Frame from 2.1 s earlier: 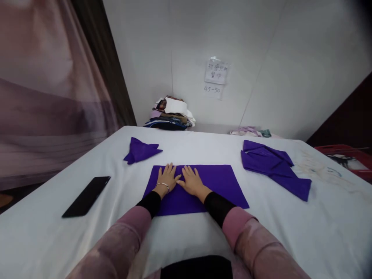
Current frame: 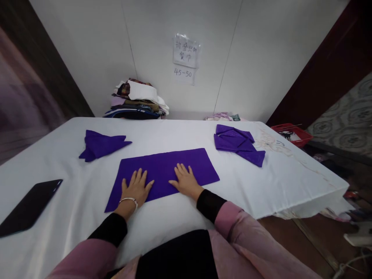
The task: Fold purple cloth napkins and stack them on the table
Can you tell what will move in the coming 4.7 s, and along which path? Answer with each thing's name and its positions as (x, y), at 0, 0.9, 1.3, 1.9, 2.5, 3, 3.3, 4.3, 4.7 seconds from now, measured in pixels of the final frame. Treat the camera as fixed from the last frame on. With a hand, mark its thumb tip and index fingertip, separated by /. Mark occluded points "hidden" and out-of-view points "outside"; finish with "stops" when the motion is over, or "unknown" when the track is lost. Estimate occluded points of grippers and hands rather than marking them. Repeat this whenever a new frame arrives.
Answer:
purple cloth napkin: (164, 174) (164, 174) (164, 174) (164, 174) (164, 174) (167, 177) (171, 174) (191, 167) (191, 168)
left hand: (151, 183)/(146, 172) (118, 198)/(110, 187) (151, 168)/(147, 160) (155, 165)/(148, 158) (143, 164)/(136, 158) (120, 189)/(113, 184) (134, 171)/(130, 169) (181, 190)/(182, 178) (178, 189)/(181, 178)
right hand: (171, 181)/(176, 167) (199, 181)/(201, 170) (157, 171)/(161, 160) (190, 157)/(194, 150) (201, 172)/(202, 163) (169, 201)/(167, 184) (169, 193)/(168, 179) (208, 168)/(205, 162) (210, 171)/(212, 162)

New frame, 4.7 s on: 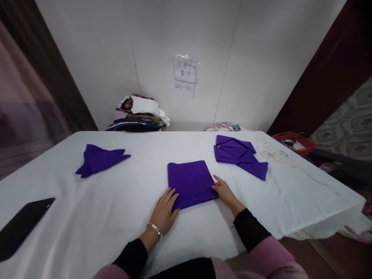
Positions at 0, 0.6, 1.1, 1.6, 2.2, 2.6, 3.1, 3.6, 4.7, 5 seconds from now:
left hand: (177, 207)/(180, 194) (176, 207)/(181, 195) (176, 207)/(180, 194) (183, 192)/(179, 180) (181, 177)/(176, 168) (180, 191)/(178, 184) (179, 206)/(178, 208) (176, 184)/(177, 174) (178, 182)/(173, 173) (177, 181)/(173, 171)
right hand: (211, 186)/(213, 175) (214, 186)/(214, 176) (215, 187)/(215, 177) (192, 199)/(191, 184) (193, 189)/(193, 177) (226, 188)/(224, 187) (220, 193)/(218, 192) (178, 185)/(177, 175) (187, 180)/(190, 169) (188, 191)/(190, 176)

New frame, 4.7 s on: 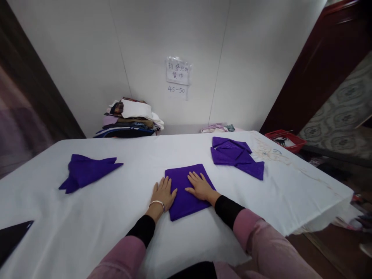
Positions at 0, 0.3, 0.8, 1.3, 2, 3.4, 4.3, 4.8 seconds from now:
purple cloth napkin: (188, 190) (188, 190) (189, 186) (182, 193) (183, 196) stops
left hand: (175, 190)/(170, 180) (174, 188)/(170, 178) (183, 217)/(185, 215) (148, 207)/(153, 204) (164, 201)/(160, 188) (169, 201)/(162, 189) (147, 216)/(149, 208) (175, 222)/(180, 218)
right hand: (185, 187)/(188, 175) (187, 199)/(188, 183) (207, 213)/(204, 193) (191, 249)/(187, 218) (152, 197)/(154, 183) (169, 178)/(171, 167) (214, 193)/(213, 182) (214, 192)/(212, 182)

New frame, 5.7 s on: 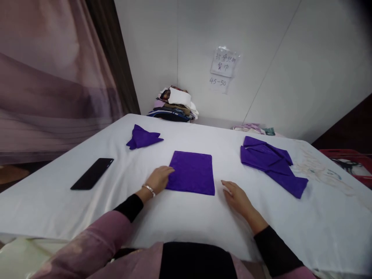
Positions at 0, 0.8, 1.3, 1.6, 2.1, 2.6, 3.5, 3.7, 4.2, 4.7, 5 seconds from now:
purple cloth napkin: (191, 172) (189, 178) (187, 180) (184, 180) (184, 178) (185, 178) (184, 178) (184, 179) (186, 174) stops
left hand: (168, 176)/(176, 172) (195, 196)/(199, 194) (173, 194)/(171, 178) (166, 192)/(165, 179) (159, 196)/(161, 183) (157, 195)/(160, 184) (151, 197)/(159, 187) (151, 193)/(157, 184) (191, 179)/(189, 169) unknown
right hand: (225, 191)/(219, 181) (214, 196)/(204, 188) (195, 172)/(194, 172) (193, 169)/(191, 164) (191, 165)/(189, 160) (190, 166)/(189, 160) (189, 166)/(190, 160) (189, 166)/(190, 160) (192, 165)/(193, 159) (216, 174)/(215, 168) (224, 177)/(222, 172)

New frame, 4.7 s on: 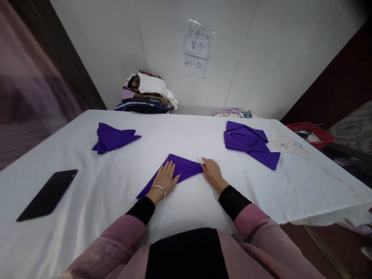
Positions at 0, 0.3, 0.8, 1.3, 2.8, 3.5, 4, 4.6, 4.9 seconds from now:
right hand: (203, 165)/(202, 159) (211, 166)/(209, 162) (171, 175)/(173, 162) (192, 171)/(194, 158) (173, 167)/(173, 157) (174, 160)/(174, 157) stops

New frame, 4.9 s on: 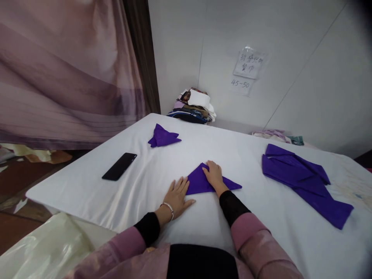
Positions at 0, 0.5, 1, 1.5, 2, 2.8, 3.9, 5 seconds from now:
purple cloth napkin: (202, 180) (202, 180) (202, 180) (202, 180) (205, 181) (211, 189) (214, 187) (214, 182)
left hand: (195, 200)/(191, 182) (210, 191)/(204, 173) (208, 189)/(202, 173) (209, 189)/(202, 173) (192, 197)/(189, 179) (195, 183)/(204, 180) (195, 191)/(197, 189) (199, 182)/(196, 185)

